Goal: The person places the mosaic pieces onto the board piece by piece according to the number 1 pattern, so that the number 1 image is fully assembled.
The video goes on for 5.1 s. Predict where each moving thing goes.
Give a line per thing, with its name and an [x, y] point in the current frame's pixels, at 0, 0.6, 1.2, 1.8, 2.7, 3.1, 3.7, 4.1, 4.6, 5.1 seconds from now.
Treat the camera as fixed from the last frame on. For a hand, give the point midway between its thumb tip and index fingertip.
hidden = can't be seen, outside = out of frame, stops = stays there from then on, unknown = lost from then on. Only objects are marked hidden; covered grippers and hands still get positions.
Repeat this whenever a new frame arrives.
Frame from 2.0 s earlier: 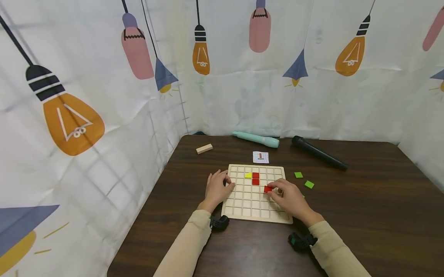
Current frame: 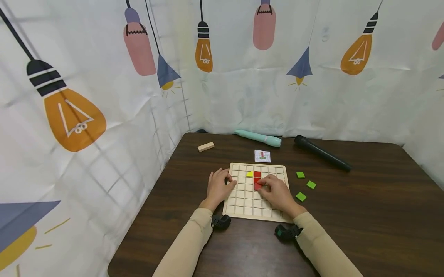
green square mosaic tile: [312, 185] [312, 185] [312, 185] [312, 185] [313, 183] [311, 184] [311, 184] [310, 184] [302, 181] [289, 182]
right hand: [252, 188] [251, 189] [252, 189] [260, 186] [302, 180] [308, 183] [308, 186] [307, 186] [298, 181] [284, 184]

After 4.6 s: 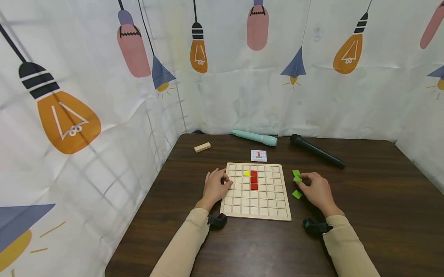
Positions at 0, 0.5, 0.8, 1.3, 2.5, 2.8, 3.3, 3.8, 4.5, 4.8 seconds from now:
green square mosaic tile: [298, 179] [285, 180] [280, 181] [269, 186] [250, 192] [248, 193] stops
right hand: [294, 180] [280, 182] [275, 183] [263, 188] [243, 194] [241, 196] [240, 194] [240, 193] [241, 192] [245, 191]

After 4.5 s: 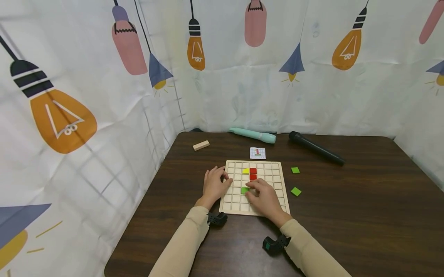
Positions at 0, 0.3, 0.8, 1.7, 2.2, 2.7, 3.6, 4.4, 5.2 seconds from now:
green square mosaic tile: [296, 192] [296, 192] [296, 192] [296, 192] [295, 192] [296, 190] [296, 184] [295, 182] [276, 184]
right hand: [239, 191] [244, 189] [264, 181] [293, 186] [291, 191] [290, 193] [292, 187] [291, 184] [271, 186]

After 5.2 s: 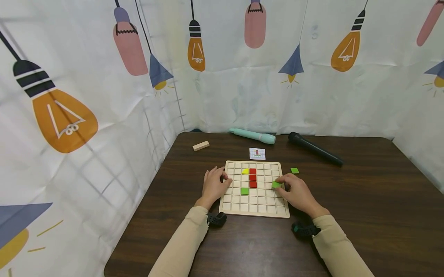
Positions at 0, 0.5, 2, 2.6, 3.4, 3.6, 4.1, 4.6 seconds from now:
green square mosaic tile: [276, 185] [266, 187] [255, 191] stops
right hand: [271, 187] [260, 190] [248, 194] [246, 194] [247, 193] [247, 193] [247, 193] [250, 190]

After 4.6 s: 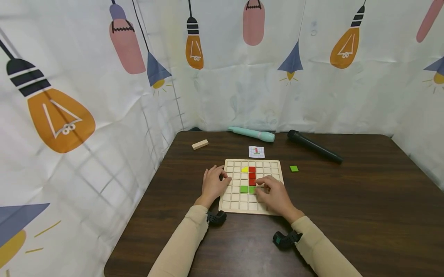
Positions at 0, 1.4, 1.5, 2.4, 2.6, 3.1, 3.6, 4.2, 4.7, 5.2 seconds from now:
green square mosaic tile: [294, 168] [294, 168] [293, 168] [293, 170] [292, 170] [289, 168] [288, 171] [280, 175] [274, 181] [272, 186]
right hand: [249, 188] [290, 167] [289, 168] [291, 170] [290, 171] [287, 169] [284, 172] [276, 177] [269, 183] [266, 189]

